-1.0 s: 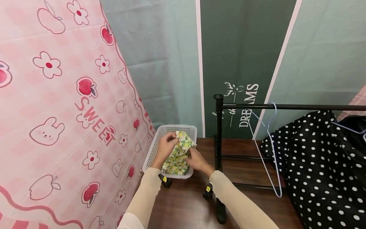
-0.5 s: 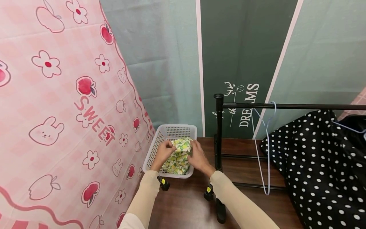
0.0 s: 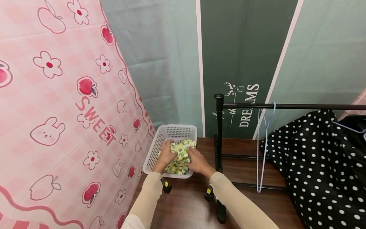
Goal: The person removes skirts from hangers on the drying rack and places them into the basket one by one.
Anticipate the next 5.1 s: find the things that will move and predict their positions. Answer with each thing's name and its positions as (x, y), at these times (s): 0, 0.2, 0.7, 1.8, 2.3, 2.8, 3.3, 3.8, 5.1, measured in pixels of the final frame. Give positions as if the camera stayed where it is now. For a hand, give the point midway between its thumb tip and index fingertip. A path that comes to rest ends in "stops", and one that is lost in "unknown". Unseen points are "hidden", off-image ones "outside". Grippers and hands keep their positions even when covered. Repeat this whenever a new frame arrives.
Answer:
left hand: (179, 149) (187, 151) (195, 153) (193, 159) (193, 158) (194, 154) (197, 151) (204, 149) (220, 134)
right hand: (190, 158) (190, 160) (195, 157) (199, 160) (198, 159) (197, 160) (198, 164) (208, 161) (254, 144)

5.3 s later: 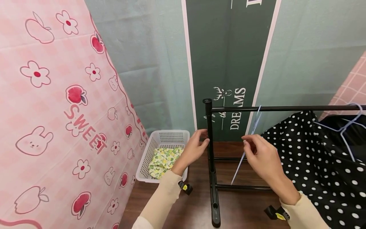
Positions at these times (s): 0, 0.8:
right hand: (250, 141) (295, 129)

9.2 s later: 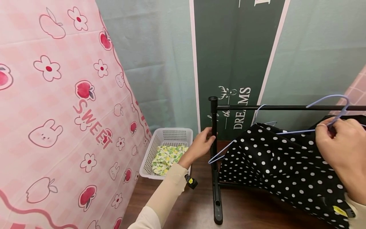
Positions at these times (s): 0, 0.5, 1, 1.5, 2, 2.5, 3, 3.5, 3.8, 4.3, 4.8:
black polka dot skirt: (289, 169) (282, 170) (277, 169) (272, 168) (267, 167) (261, 166) (258, 167) (254, 165) stops
blue wire hanger: (320, 128) (307, 129) (295, 129) (283, 130) (271, 128) (261, 128) (256, 127) (256, 126) (257, 126) (260, 125) (263, 124)
left hand: (220, 133) (214, 135) (218, 134) (223, 133) (223, 134) (219, 135) (216, 134) (213, 134) (212, 135) (209, 135) (208, 136)
right hand: (337, 130) (326, 132) (312, 131) (293, 129) (279, 126) (268, 125) (262, 126) (262, 125) (264, 123) (269, 121) (272, 120)

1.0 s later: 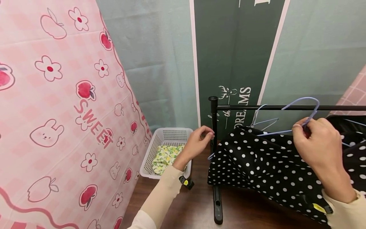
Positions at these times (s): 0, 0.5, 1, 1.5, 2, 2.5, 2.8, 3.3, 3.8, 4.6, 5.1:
black polka dot skirt: (277, 169) (272, 168) (267, 167) (261, 166) (258, 167) (254, 164) (252, 164) (251, 163) (251, 163) (250, 163) (243, 165)
blue wire hanger: (295, 129) (283, 129) (271, 128) (261, 128) (256, 127) (256, 126) (257, 126) (260, 125) (263, 124) (268, 123) (268, 121)
left hand: (218, 134) (223, 133) (223, 133) (219, 135) (216, 134) (214, 134) (212, 135) (210, 135) (208, 135) (208, 135) (206, 136)
right hand: (312, 131) (293, 129) (279, 126) (268, 125) (262, 125) (262, 124) (264, 123) (269, 121) (272, 120) (279, 119) (285, 116)

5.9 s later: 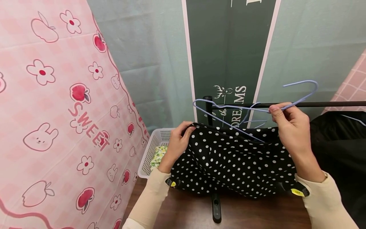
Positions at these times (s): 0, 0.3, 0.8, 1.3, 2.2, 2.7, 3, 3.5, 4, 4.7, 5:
black polka dot skirt: (234, 161) (233, 159) (229, 158) (223, 161) (218, 163) (218, 163) (215, 165) (211, 165) (207, 166) (203, 163) (200, 161)
blue wire hanger: (262, 113) (263, 111) (264, 105) (272, 91) (294, 91) (306, 92) (311, 91) (321, 91) (330, 92) (306, 99) (294, 105)
left hand: (199, 128) (196, 125) (193, 123) (191, 124) (181, 122) (180, 124) (180, 127) (176, 125) (173, 124) (166, 118) (161, 114)
right hand: (277, 109) (279, 106) (283, 97) (299, 88) (323, 86) (332, 89) (338, 91) (353, 93) (361, 94) (338, 99) (322, 103)

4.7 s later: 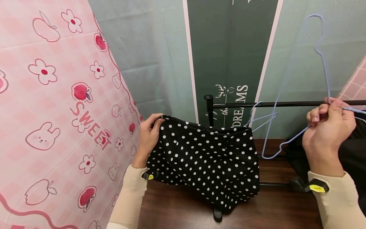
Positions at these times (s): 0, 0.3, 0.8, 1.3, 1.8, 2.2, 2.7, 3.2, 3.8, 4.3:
black polka dot skirt: (204, 162) (201, 161) (192, 158) (183, 156) (172, 152) (158, 150) (152, 142) (148, 135) (147, 125) (150, 128)
blue wire hanger: (309, 99) (296, 104) (285, 111) (281, 114) (275, 119) (271, 121) (269, 124) (268, 125) (267, 128) (265, 130)
left hand: (167, 118) (162, 114) (152, 106) (141, 99) (133, 93) (125, 89) (114, 83) (106, 82) (107, 81) (122, 89)
right hand: (341, 99) (325, 103) (312, 109) (307, 112) (298, 116) (293, 118) (289, 122) (288, 124) (287, 126) (286, 128)

